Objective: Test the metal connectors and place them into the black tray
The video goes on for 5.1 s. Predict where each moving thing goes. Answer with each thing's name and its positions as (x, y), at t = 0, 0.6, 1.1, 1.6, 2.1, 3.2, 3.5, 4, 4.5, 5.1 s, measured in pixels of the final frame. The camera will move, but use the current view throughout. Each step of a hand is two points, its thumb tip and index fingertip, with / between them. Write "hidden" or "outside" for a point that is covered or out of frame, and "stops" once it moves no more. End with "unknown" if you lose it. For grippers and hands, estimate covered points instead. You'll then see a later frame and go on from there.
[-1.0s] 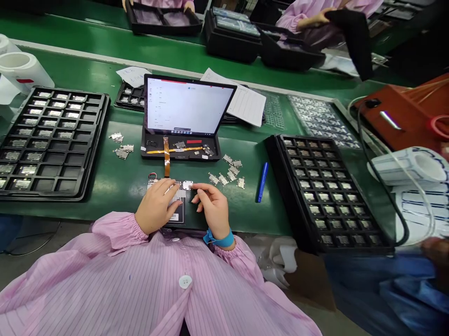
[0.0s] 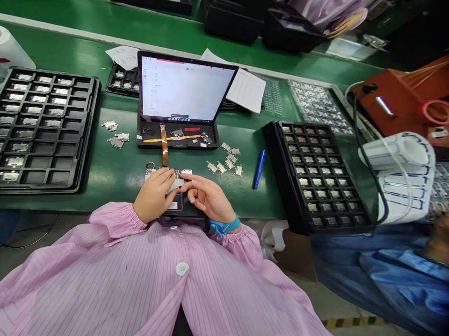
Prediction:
small silver metal connector: (186, 174) (185, 173) (187, 187) (184, 180) hidden hidden hidden hidden hidden hidden
small silver metal connector: hidden hidden hidden hidden hidden (139, 170) (175, 181) stops
tiny black memory card: hidden hidden hidden (223, 183) hidden (183, 179) (184, 181) (186, 180) (184, 180) (183, 183)
left hand: (177, 188)/(179, 177) (177, 188)/(178, 177) (187, 187)/(189, 188) (186, 181)/(189, 182) (153, 162)/(156, 150) (145, 175)/(143, 169) (171, 179)/(176, 178) (174, 184)/(179, 174) (178, 187)/(179, 177) (178, 188)/(180, 177)
right hand: (191, 180)/(182, 175) (188, 178)/(184, 169) (192, 188)/(191, 185) (225, 181)/(223, 187) (216, 179)/(216, 186) (185, 179)/(185, 172) (188, 180)/(187, 177) (189, 179)/(188, 177) (188, 179)/(186, 177) (186, 181)/(184, 179)

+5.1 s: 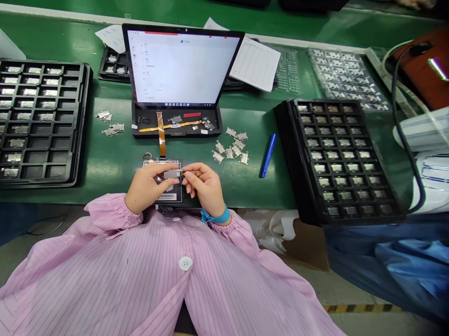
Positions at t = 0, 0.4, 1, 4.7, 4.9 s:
small silver metal connector: (175, 174) (178, 174) (194, 162) hidden hidden
right hand: (185, 172)/(184, 170) (181, 173)/(184, 163) (198, 163)/(197, 158) unknown

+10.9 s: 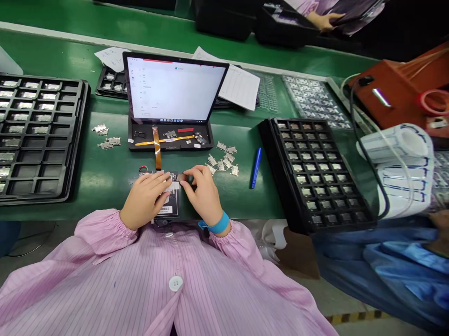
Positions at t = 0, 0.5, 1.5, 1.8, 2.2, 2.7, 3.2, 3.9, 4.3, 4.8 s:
small silver metal connector: (182, 177) (186, 187) hidden hidden hidden hidden hidden hidden hidden hidden
small silver metal connector: (105, 145) (105, 145) (105, 145) (109, 151) (114, 160) (120, 171) (179, 192) stops
tiny black memory card: hidden hidden (215, 184) (202, 181) (200, 181) (188, 181) (191, 192) (192, 196) stops
left hand: (168, 192)/(174, 182) (187, 187)/(189, 186) (190, 184)/(195, 177) (120, 151)/(118, 143) (115, 156)/(114, 157) (127, 174)/(123, 170) (175, 192)/(175, 200) (177, 193)/(176, 204) stops
right hand: (186, 180)/(183, 175) (189, 187)/(189, 190) (219, 181)/(215, 188) (207, 181)/(203, 185) (206, 183)/(202, 186) (195, 181)/(192, 181) (193, 189)/(195, 198) (194, 194)/(195, 202) stops

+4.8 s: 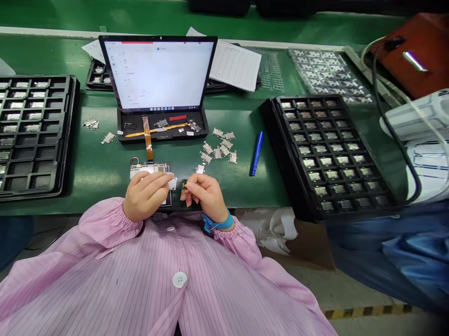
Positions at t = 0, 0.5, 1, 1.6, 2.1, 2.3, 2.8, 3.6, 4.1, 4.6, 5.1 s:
small silver metal connector: (172, 183) (171, 183) (173, 183) (176, 174) (173, 160) (168, 164) (174, 166) (169, 161) stops
left hand: (167, 185)/(166, 195) (167, 184)/(168, 192) (169, 185)/(169, 195) (169, 180)/(176, 174) (162, 180)/(164, 168) (162, 180)/(164, 169) (162, 180)/(165, 170) (162, 180)/(166, 170) stops
right hand: (186, 182)/(188, 191) (185, 181)/(188, 191) (184, 181)/(187, 191) (184, 173)/(187, 176) (181, 163)/(186, 165) (182, 164)/(184, 165) (181, 171)/(186, 168) (176, 161)/(178, 162) (177, 163)/(175, 158) stops

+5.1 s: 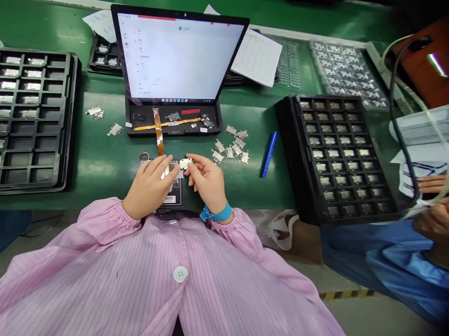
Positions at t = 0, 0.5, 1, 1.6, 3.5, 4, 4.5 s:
left hand: (169, 179)/(179, 169) (186, 168)/(189, 160) (186, 167)/(188, 162) (177, 166)/(179, 157) unknown
right hand: (188, 163)/(185, 155) (197, 161)/(196, 154) (191, 164)/(191, 154) (193, 168)/(185, 153) (183, 177)/(185, 159) (191, 174)/(190, 159) (194, 171)/(192, 160)

